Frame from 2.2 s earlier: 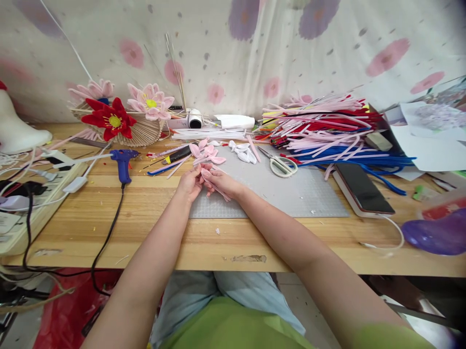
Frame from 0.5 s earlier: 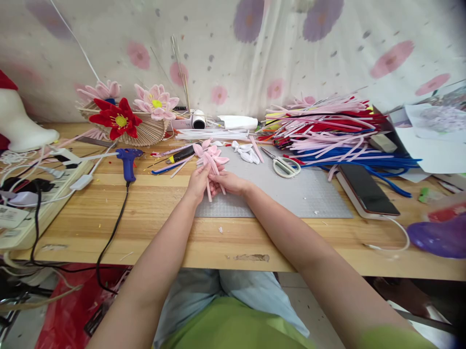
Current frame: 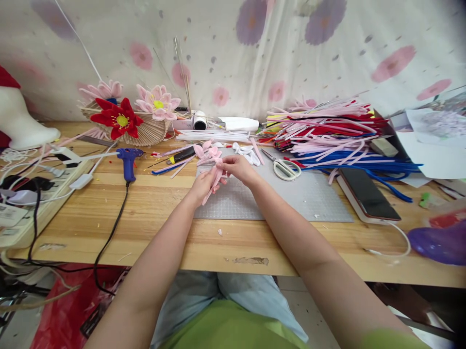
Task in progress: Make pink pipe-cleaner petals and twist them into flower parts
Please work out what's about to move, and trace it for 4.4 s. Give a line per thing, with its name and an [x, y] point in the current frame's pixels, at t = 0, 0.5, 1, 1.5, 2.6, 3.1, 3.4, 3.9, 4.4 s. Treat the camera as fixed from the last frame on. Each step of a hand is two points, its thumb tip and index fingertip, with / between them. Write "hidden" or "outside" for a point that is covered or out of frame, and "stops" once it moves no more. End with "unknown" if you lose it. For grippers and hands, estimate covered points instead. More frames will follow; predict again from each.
pink pipe-cleaner petal: [217, 174] [217, 172] [222, 171] [222, 170] [219, 168] [218, 164] [220, 166] stops
left hand: [219, 166]/[224, 175] [216, 168]/[216, 179] [219, 171]/[226, 177] [218, 169]/[220, 174] [222, 174]/[224, 175] [221, 174]/[224, 175] [225, 175]/[225, 177] stops

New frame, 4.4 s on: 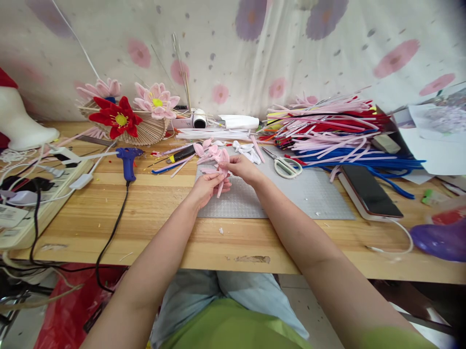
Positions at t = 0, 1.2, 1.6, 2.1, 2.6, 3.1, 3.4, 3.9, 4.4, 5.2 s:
pink pipe-cleaner petal: [224, 163] [222, 171] [200, 160] [202, 162] [220, 165] [223, 164] [222, 164] [222, 162] [223, 159] [217, 161]
left hand: [227, 175]/[228, 177] [230, 181]/[229, 183] [208, 164]/[210, 165] [208, 168]/[210, 170] [226, 177]/[225, 181] [230, 180]/[229, 178] [227, 175]/[225, 177] [223, 173]/[224, 175] [222, 172]/[225, 174] [215, 169]/[216, 174]
right hand: [217, 164]/[224, 171] [219, 156]/[224, 163] [207, 175]/[211, 173] [211, 173]/[212, 168] [213, 170]/[218, 174] [214, 167]/[221, 172] [214, 168]/[219, 174] [214, 167]/[219, 172] [219, 160]/[209, 162] [218, 170]/[221, 175]

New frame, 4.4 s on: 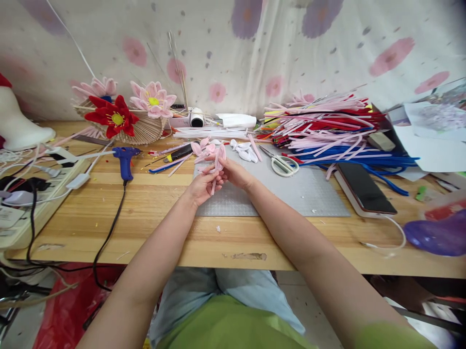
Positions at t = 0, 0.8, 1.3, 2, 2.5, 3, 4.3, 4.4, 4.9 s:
left hand: [219, 171]/[221, 172] [212, 167]/[213, 173] [209, 167]/[211, 170] [221, 172]/[222, 175] [218, 172]/[219, 176] [216, 170]/[219, 172] [224, 174]/[224, 178] [223, 174]/[224, 178] [217, 171]/[219, 172]
right hand: [215, 159]/[205, 161] [215, 169]/[218, 174] [210, 169]/[217, 174] [217, 168]/[217, 166] [215, 163]/[215, 165] [216, 160]/[219, 157] [216, 171]/[217, 171] [218, 168]/[216, 168] [220, 154]/[222, 158]

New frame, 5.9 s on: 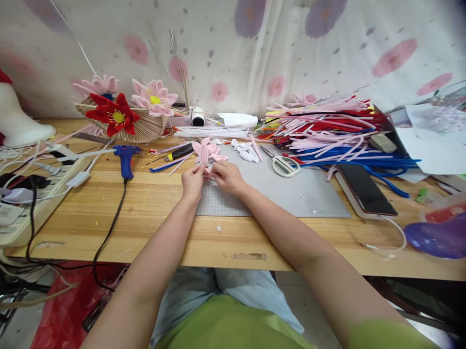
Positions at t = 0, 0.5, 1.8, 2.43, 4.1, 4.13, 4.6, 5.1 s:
pink pipe-cleaner petal: [204, 159] [221, 161] [212, 160] [217, 171] [221, 161] stops
left hand: [207, 163]/[208, 166] [216, 173]/[217, 174] [212, 165]/[213, 169] [218, 172]/[220, 173] [212, 166]/[213, 170] [212, 166]/[213, 170] [213, 164]/[215, 166] [216, 171]/[218, 171]
right hand: [213, 172]/[213, 178] [213, 162]/[215, 164] [213, 171]/[209, 172] [213, 165]/[213, 167] [212, 164]/[216, 164] [211, 164]/[216, 164] [213, 164]/[217, 166] [215, 166]/[219, 170]

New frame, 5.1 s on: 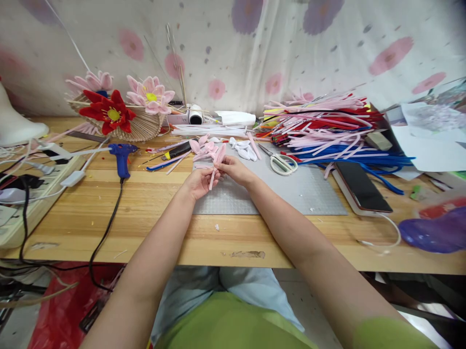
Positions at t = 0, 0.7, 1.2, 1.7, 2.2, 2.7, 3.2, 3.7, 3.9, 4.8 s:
pink pipe-cleaner petal: [218, 158] [223, 157] [218, 159] [208, 158] [211, 157] [219, 157] [220, 157] [218, 157] [219, 155] [224, 154]
left hand: [214, 170]/[216, 169] [214, 165]/[214, 164] [220, 172]/[221, 174] [211, 164]/[212, 166] [217, 163]/[213, 169] [224, 170]/[221, 171] [219, 168]/[216, 170] [218, 167]/[218, 169] [216, 161]/[218, 167] [219, 163]/[217, 164]
right hand: [213, 165]/[217, 169] [211, 159]/[216, 162] [213, 167]/[216, 166] [211, 166]/[218, 168] [210, 169]/[217, 173] [213, 165]/[218, 160] [212, 160]/[221, 159] [215, 162]/[217, 159] [214, 158]/[220, 154] [216, 155]/[229, 153]

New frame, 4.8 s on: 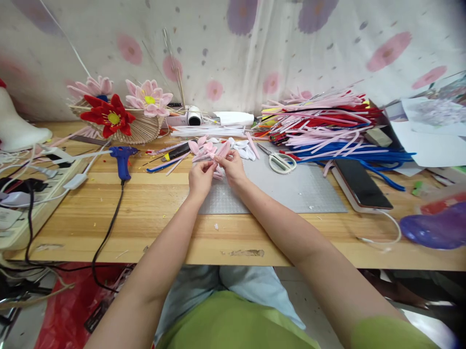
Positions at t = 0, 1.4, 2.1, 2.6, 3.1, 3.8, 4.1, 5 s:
left hand: [217, 164]/[216, 165] [224, 171]/[219, 170] [214, 171]/[212, 173] [217, 168]/[213, 167] [217, 169]/[213, 169] [218, 170]/[219, 173] [215, 170]/[217, 169] [219, 170]/[219, 173]
right hand: [215, 156]/[227, 154] [214, 160]/[223, 156] [209, 162]/[214, 159] [214, 158]/[219, 157] unknown

